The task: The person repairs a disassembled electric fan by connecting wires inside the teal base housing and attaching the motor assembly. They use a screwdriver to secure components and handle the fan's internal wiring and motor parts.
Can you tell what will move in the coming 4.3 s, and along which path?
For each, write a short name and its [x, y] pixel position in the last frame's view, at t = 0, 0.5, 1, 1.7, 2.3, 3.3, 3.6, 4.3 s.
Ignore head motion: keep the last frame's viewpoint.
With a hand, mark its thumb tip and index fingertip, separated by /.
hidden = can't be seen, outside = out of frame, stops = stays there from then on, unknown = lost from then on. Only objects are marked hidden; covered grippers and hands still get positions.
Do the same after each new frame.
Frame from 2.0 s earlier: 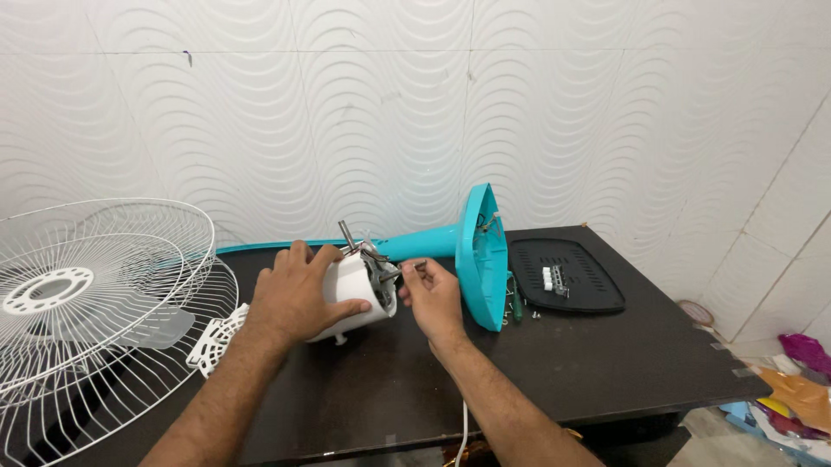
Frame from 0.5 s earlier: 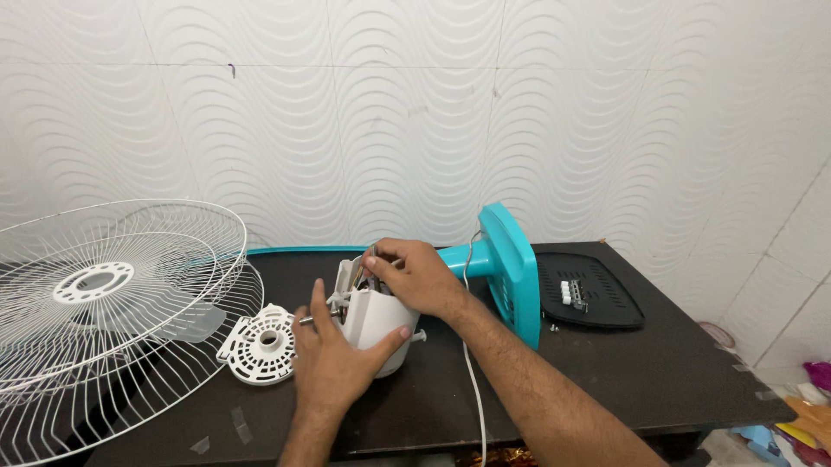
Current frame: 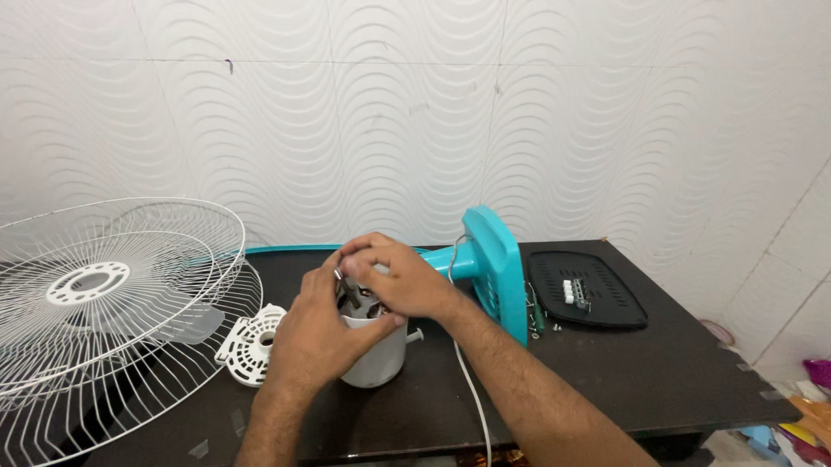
white fan motor housing with motor: [373, 340] [367, 329] [364, 325] [365, 323] [371, 315] [404, 302] stops
teal fan base with neck: [492, 271] [474, 257] [470, 257] [452, 258] [454, 255] [464, 255] stops
left hand: [402, 324]/[339, 250] [386, 321]/[328, 260] [342, 236]/[341, 277] [312, 240]/[310, 247] [339, 333]/[317, 315] [353, 318]/[350, 316] [355, 299]/[352, 298] [355, 301]/[357, 298]
right hand: [353, 257]/[344, 269] [366, 250]/[365, 267] [383, 269]/[380, 265] [388, 267]/[391, 259] [380, 251]/[380, 242] [415, 313]/[417, 237] [417, 311]/[419, 240] [411, 303]/[413, 246]

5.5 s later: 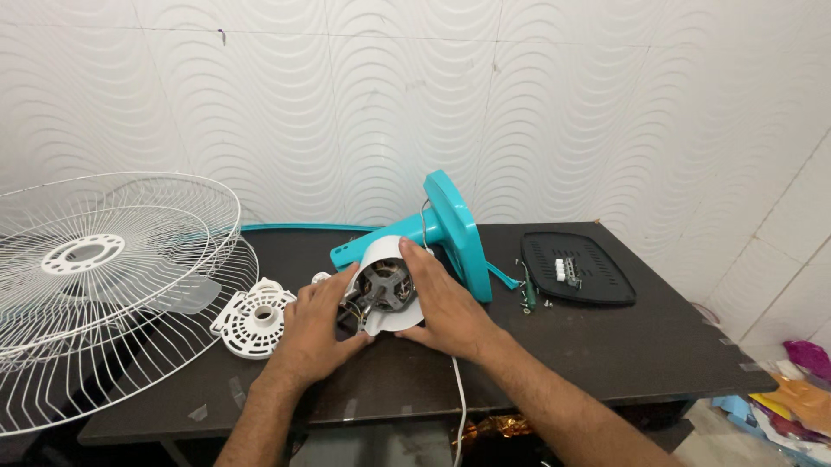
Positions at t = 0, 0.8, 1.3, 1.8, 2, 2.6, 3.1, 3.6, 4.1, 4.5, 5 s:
white fan motor housing with motor: [386, 284] [395, 280] [393, 277] [383, 275] [389, 276] [388, 272] [390, 268] [396, 263] [390, 267] [387, 271] [381, 272]
round white perforated motor cover: [260, 319] [281, 308] [375, 340] [353, 360] [363, 354] [378, 329] [385, 311] [398, 304] [402, 311] [398, 317] [393, 321]
left hand: [368, 342]/[355, 262] [277, 309]/[251, 300] [379, 352]/[362, 331] [348, 372]/[329, 353] [358, 368]/[342, 346] [370, 342]/[355, 321] [384, 326]/[370, 305] [397, 304]/[375, 266] [404, 328]/[407, 265] [407, 298]/[391, 264] [402, 357]/[363, 278]
right hand: [396, 332]/[403, 241] [425, 299]/[431, 260] [418, 303]/[429, 265] [400, 294]/[410, 247] [406, 290]/[414, 247] [408, 290]/[418, 252] [415, 303]/[424, 261] [413, 305]/[430, 268] [403, 333]/[420, 272] [404, 333]/[408, 280] [414, 322]/[404, 280]

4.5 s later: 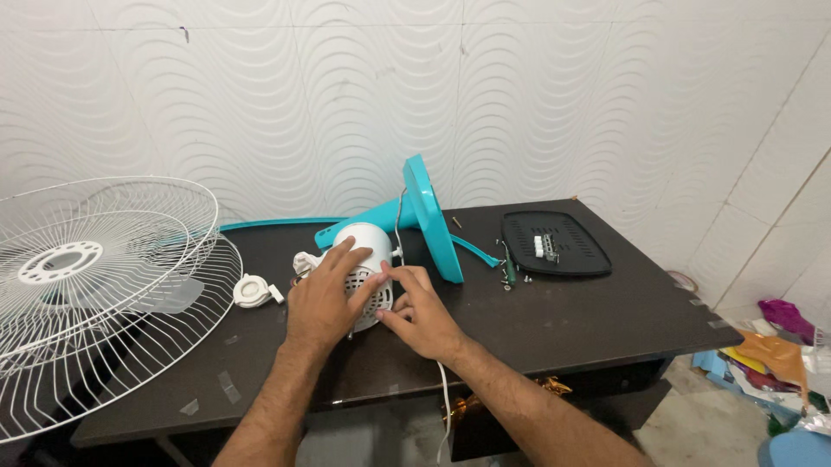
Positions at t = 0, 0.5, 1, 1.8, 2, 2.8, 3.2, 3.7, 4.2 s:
white fan motor housing with motor: [361, 258] [355, 260] [350, 255] [356, 254] [361, 254] [355, 259] [370, 278] stops
round white perforated motor cover: [365, 297] [359, 300] [357, 298] [355, 296] [353, 298] [347, 301] [372, 273] [365, 233] [368, 231]
left hand: [382, 283]/[364, 252] [380, 339]/[337, 267] [389, 324]/[339, 258] [372, 312]/[337, 259] [368, 299]/[341, 250] [339, 320]/[315, 288] [331, 283]/[313, 262] [327, 239]/[315, 259] [391, 276]/[364, 203]
right hand: [382, 317]/[383, 266] [391, 306]/[379, 266] [380, 259]/[369, 243] [365, 257]/[368, 227] [366, 290]/[376, 233] [372, 292]/[384, 239] [403, 256]/[387, 259] [394, 219]/[404, 254] [394, 224]/[384, 219]

